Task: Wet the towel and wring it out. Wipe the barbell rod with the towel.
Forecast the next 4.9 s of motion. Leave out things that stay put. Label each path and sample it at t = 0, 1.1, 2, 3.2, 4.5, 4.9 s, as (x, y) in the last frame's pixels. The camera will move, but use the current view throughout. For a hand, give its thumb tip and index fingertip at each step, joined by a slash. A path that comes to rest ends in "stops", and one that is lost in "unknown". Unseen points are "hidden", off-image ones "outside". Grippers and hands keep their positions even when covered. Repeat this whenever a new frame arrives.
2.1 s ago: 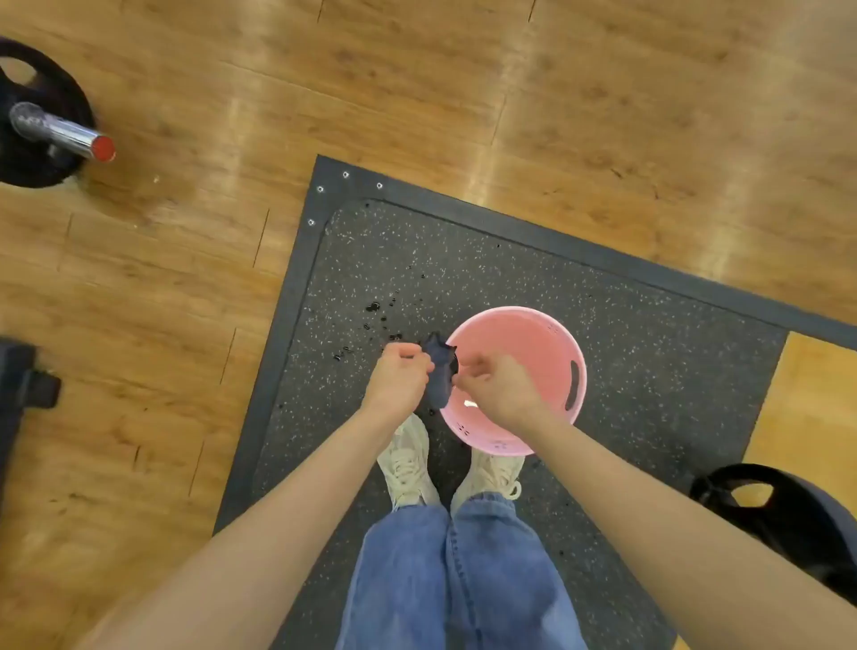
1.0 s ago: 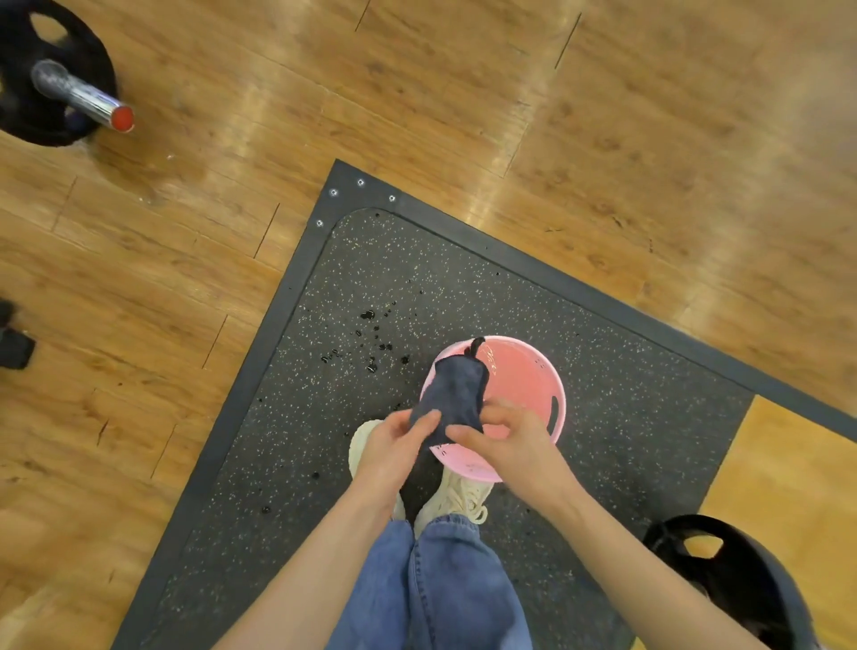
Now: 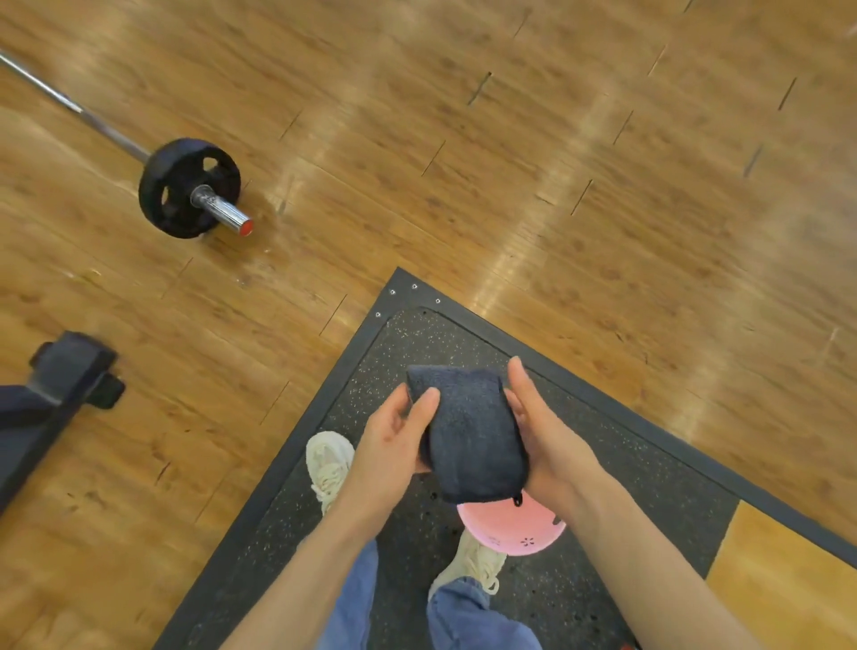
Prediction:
dark blue-gray towel: (469, 433) (208, 172) (200, 98) (188, 83) (220, 172) (234, 211)
left hand: (433, 390)/(450, 377) (196, 224)/(183, 203) (198, 153)/(174, 144) (200, 110)/(169, 132) (250, 204)/(227, 222) (260, 221)/(240, 232)
right hand: (498, 365)/(460, 388) (266, 186)/(168, 130) (235, 86)/(179, 96) (197, 57)/(171, 88) (224, 173)/(215, 168) (253, 218)/(233, 215)

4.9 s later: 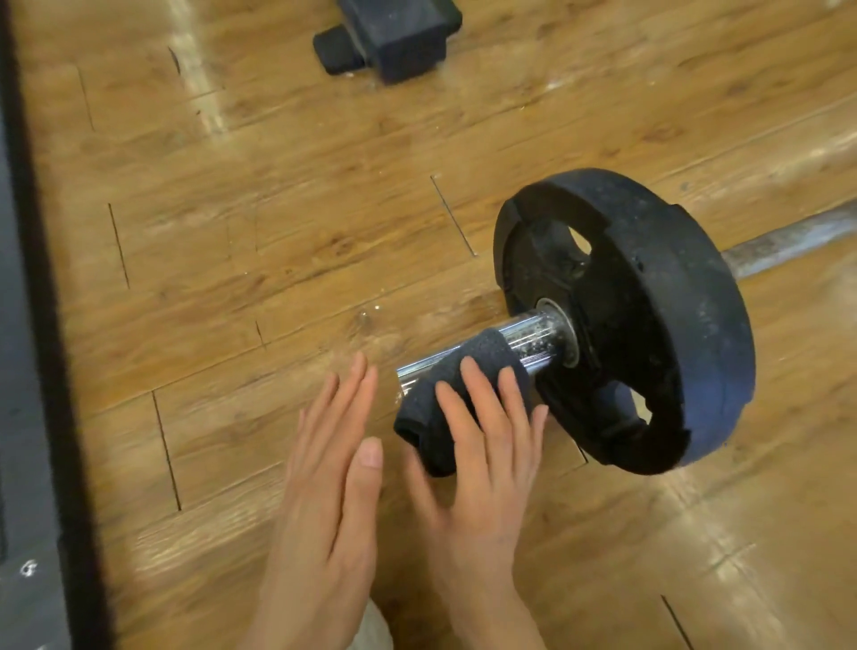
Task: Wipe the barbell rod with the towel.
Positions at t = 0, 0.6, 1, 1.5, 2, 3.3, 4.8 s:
dark blue-gray towel: (458, 389) (484, 363) (481, 367) (518, 344) (479, 344) (455, 273) (437, 184)
barbell with black plates: (643, 308) (638, 306) (642, 306) (641, 301) (639, 302) (601, 236) (565, 159)
left hand: (372, 444)/(369, 369) (400, 449)/(397, 373) (404, 447)/(398, 374) (389, 450)/(399, 375) (363, 448)/(397, 381) (392, 362)/(385, 282) (373, 250)/(364, 190)
right hand: (411, 427)/(447, 377) (468, 387)/(485, 326) (439, 390)/(461, 329) (498, 363)/(520, 311) (461, 329)/(468, 311) (447, 297)/(451, 241) (426, 191)/(453, 140)

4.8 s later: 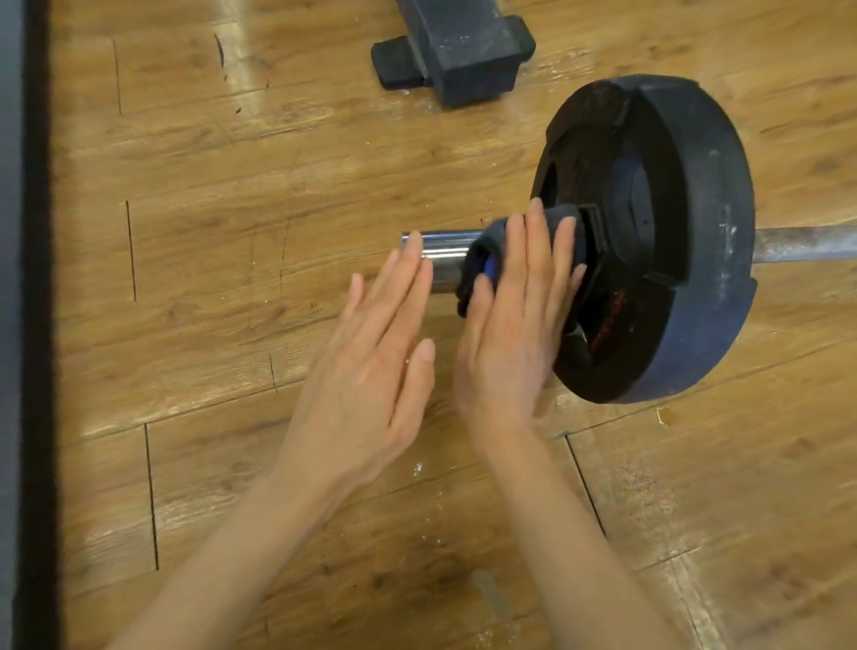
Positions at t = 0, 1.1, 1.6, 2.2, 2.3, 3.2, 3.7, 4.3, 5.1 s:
dark blue-gray towel: (506, 255) (470, 160) (449, 152) (457, 164) (458, 169) (429, 377) (447, 477) (514, 525) outside
barbell with black plates: (656, 244) (641, 151) (642, 133) (645, 160) (653, 175) (726, 387) (790, 532) (799, 596) outside
left hand: (425, 329)/(423, 252) (409, 192)/(397, 123) (402, 194)/(390, 129) (411, 181)/(405, 126) (422, 179)/(416, 128) (410, 384)/(408, 301) (437, 479)/(437, 364) (488, 579)/(468, 450) outside/(715, 515)
right hand: (493, 262)/(531, 207) (445, 193)/(444, 132) (436, 104)/(451, 138) (461, 145)/(476, 170) (462, 160)/(480, 181) (441, 352)/(443, 355) (439, 471)/(456, 453) (502, 531)/(512, 469) outside

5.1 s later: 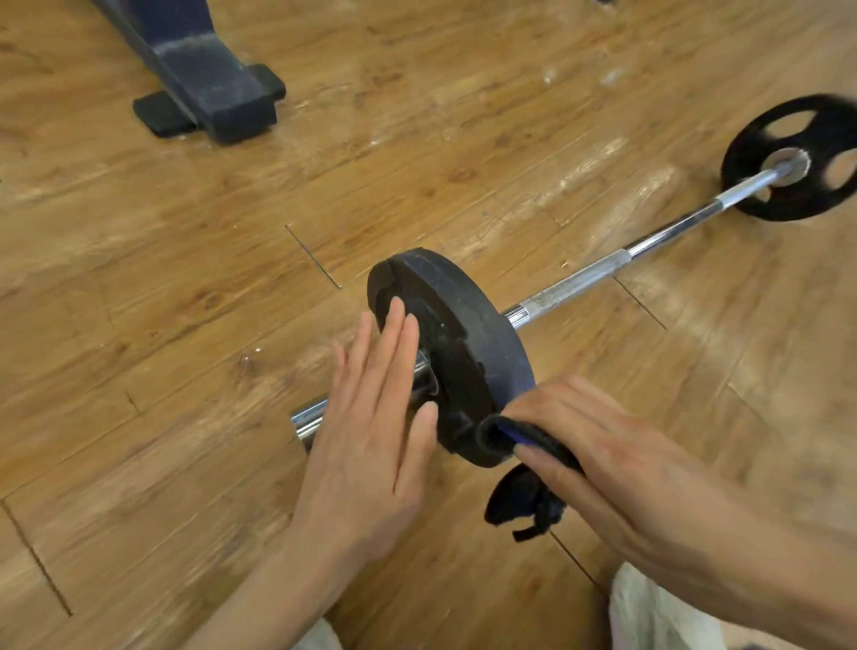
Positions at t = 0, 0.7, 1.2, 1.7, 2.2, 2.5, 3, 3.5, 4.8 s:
dark blue-gray towel: (522, 476) (558, 391) (508, 302) (483, 311) (458, 299) (452, 310) (482, 310) (466, 339) (558, 403)
barbell with black plates: (556, 295) (598, 305) (563, 315) (535, 312) (504, 311) (494, 315) (516, 302) (534, 335) (633, 413)
left hand: (430, 390)/(410, 314) (529, 360)/(485, 281) (528, 335)/(481, 266) (509, 315)/(466, 250) (489, 301)/(448, 247) (487, 302)/(449, 247) (493, 308)/(457, 253) (525, 330)/(484, 268) (622, 430)/(593, 363)
right hand: (516, 433)/(493, 432) (562, 375)/(539, 368) (517, 293)/(491, 283) (486, 309)/(467, 296) (456, 291)/(427, 295) (441, 273)/(433, 300) (467, 310)/(443, 299) (477, 326)/(459, 334) (545, 438)/(515, 404)

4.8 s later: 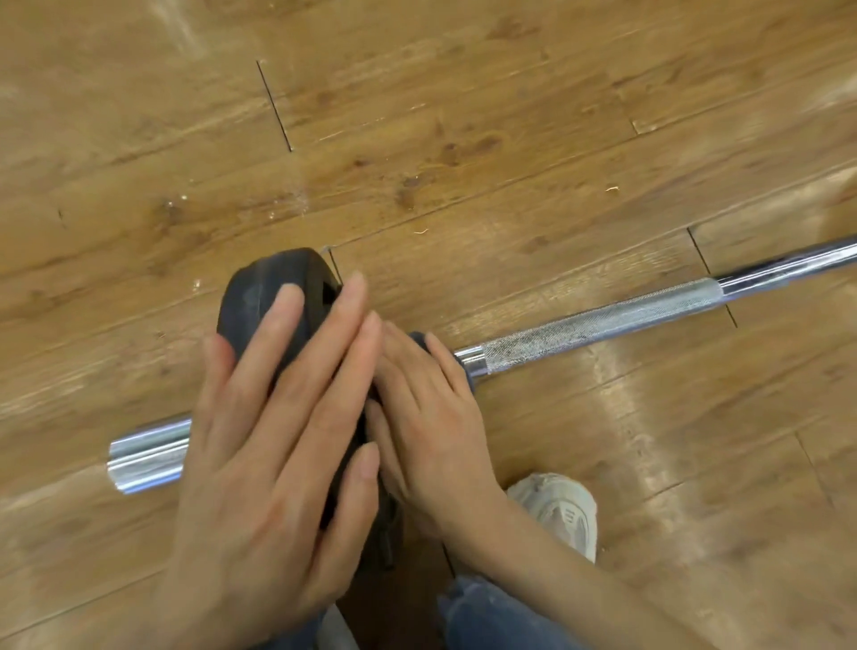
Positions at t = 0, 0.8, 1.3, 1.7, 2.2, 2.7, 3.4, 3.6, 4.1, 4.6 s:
dark blue-gray towel: (423, 354) (440, 328) (444, 288) (441, 260) (424, 212) (453, 159) (421, 111) (430, 99) (415, 91) (431, 60)
barbell with black plates: (375, 391) (367, 347) (353, 317) (349, 272) (342, 218) (332, 157) (320, 92) (320, 79) (322, 75) (313, 42)
left hand: (368, 411)/(364, 294) (329, 269)/(329, 184) (366, 259)/(355, 200) (313, 238)/(287, 141) (288, 143)/(264, 51) (253, 49)/outside outside outside outside outside
right hand: (371, 389)/(362, 335) (447, 304)/(452, 298) (396, 297)/(396, 274) (421, 256)/(424, 210) (387, 233)/(377, 175) (433, 171)/(434, 112) (416, 149)/(381, 57) (440, 130)/(412, 40) (404, 115)/(377, 33) (408, 46)/outside

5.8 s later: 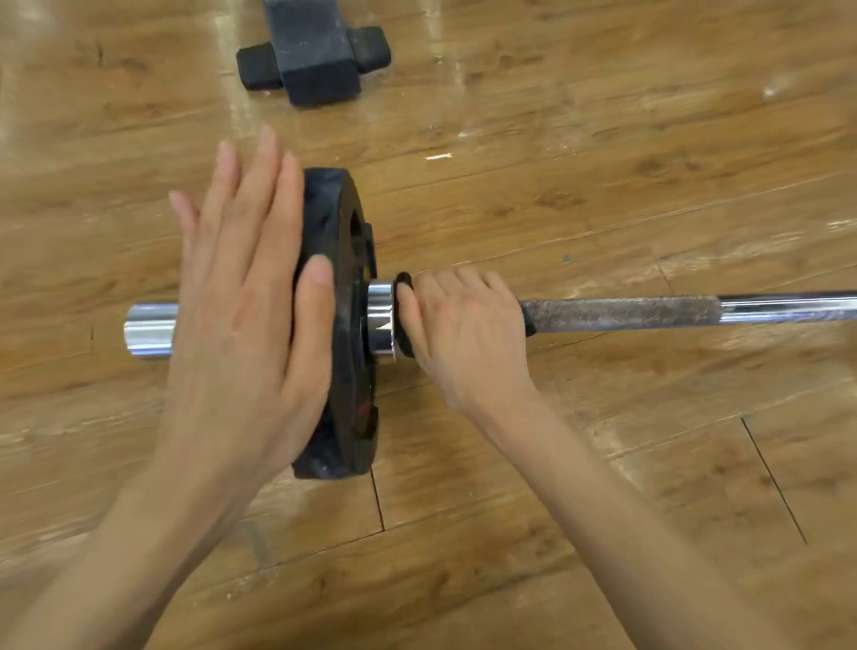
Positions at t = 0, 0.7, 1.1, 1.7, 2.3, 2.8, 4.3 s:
dark blue-gray towel: (449, 311) (477, 406) (537, 440) (537, 457) (593, 463) (582, 471) (538, 379)
barbell with black plates: (383, 319) (410, 425) (420, 469) (398, 472) (385, 483) (390, 475) (395, 394)
left hand: (305, 250)/(278, 152) (362, 375)/(321, 265) (337, 477)/(312, 359) (500, 489)/(473, 409) (498, 522)/(476, 430) (506, 515)/(484, 421) (498, 413)/(479, 331)
right hand: (414, 279)/(428, 316) (477, 356)/(485, 380) (571, 378)/(563, 402) (565, 413)/(557, 433) (554, 417)/(550, 434) (587, 446)/(587, 424) (538, 396)/(543, 353)

